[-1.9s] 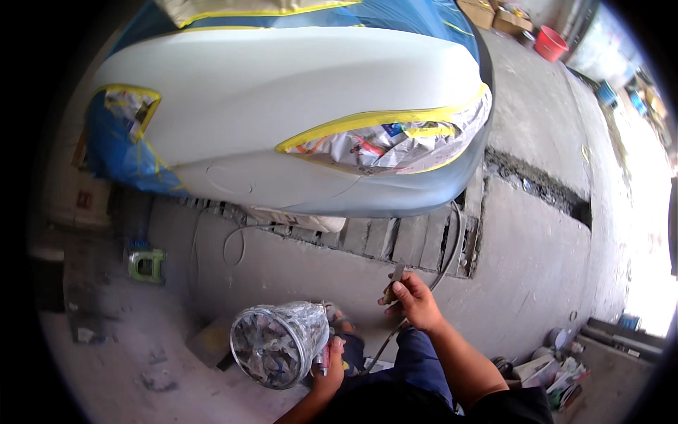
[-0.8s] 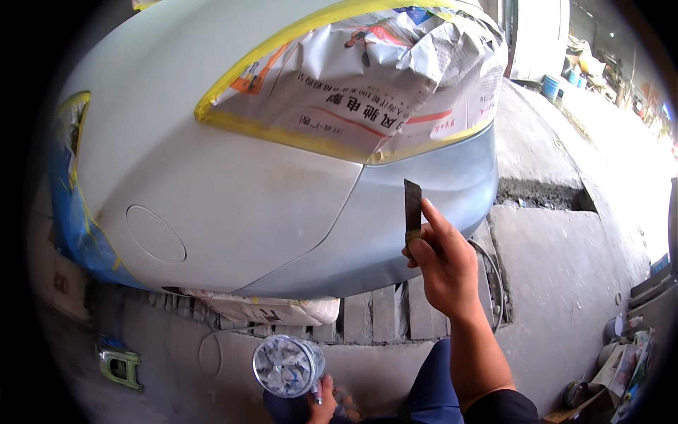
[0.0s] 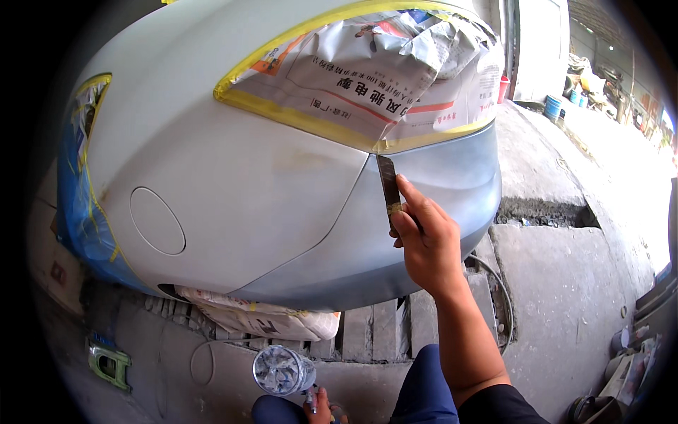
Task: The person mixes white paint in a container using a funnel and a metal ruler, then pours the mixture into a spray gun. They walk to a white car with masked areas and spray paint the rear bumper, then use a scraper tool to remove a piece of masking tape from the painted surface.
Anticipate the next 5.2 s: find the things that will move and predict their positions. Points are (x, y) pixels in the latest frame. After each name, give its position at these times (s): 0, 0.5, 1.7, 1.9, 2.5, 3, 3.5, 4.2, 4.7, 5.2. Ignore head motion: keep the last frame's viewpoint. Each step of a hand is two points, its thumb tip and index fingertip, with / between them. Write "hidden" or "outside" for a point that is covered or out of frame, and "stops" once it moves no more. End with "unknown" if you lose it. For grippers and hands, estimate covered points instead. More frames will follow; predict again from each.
paint spray gun with cup: (287, 373) (290, 373) (291, 368) (293, 368) (294, 366) stops
flat metal scraper blade: (390, 191) (388, 189) (384, 190) (384, 190) (382, 191) (380, 193) (380, 192) (379, 192) (377, 194) (384, 193)
right hand: (398, 219)/(399, 180) (396, 218)/(397, 178) (394, 220)/(392, 179) (394, 220)/(392, 179) (389, 217)/(390, 181) (386, 217)/(388, 181) (386, 216)/(387, 182) (385, 217)/(388, 182) (381, 220)/(386, 181) (390, 216)/(393, 183)

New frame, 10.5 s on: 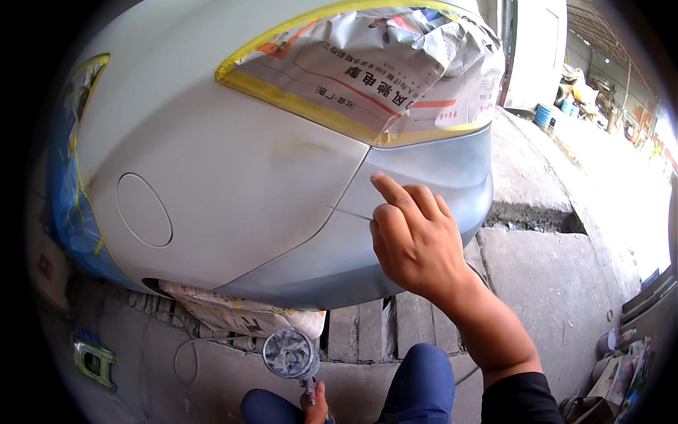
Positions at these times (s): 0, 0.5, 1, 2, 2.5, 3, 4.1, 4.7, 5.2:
paint spray gun with cup: (292, 357) (294, 357) (294, 357) (285, 367) (242, 363) (246, 368) (284, 358) (447, 387) (451, 405)
flat metal scraper blade: (358, 216) (392, 182) (381, 234) (364, 308) (334, 373) (333, 387) (433, 416) hidden hidden
left hand: (319, 384)/(321, 394) (320, 384)/(321, 394) (320, 385)/(321, 395) (320, 388)/(321, 396) (308, 378)/(311, 379) (317, 386)/(316, 389) (347, 407)/(341, 411) outside outside
right hand: (386, 222)/(390, 218) (400, 201)/(405, 180) unknown

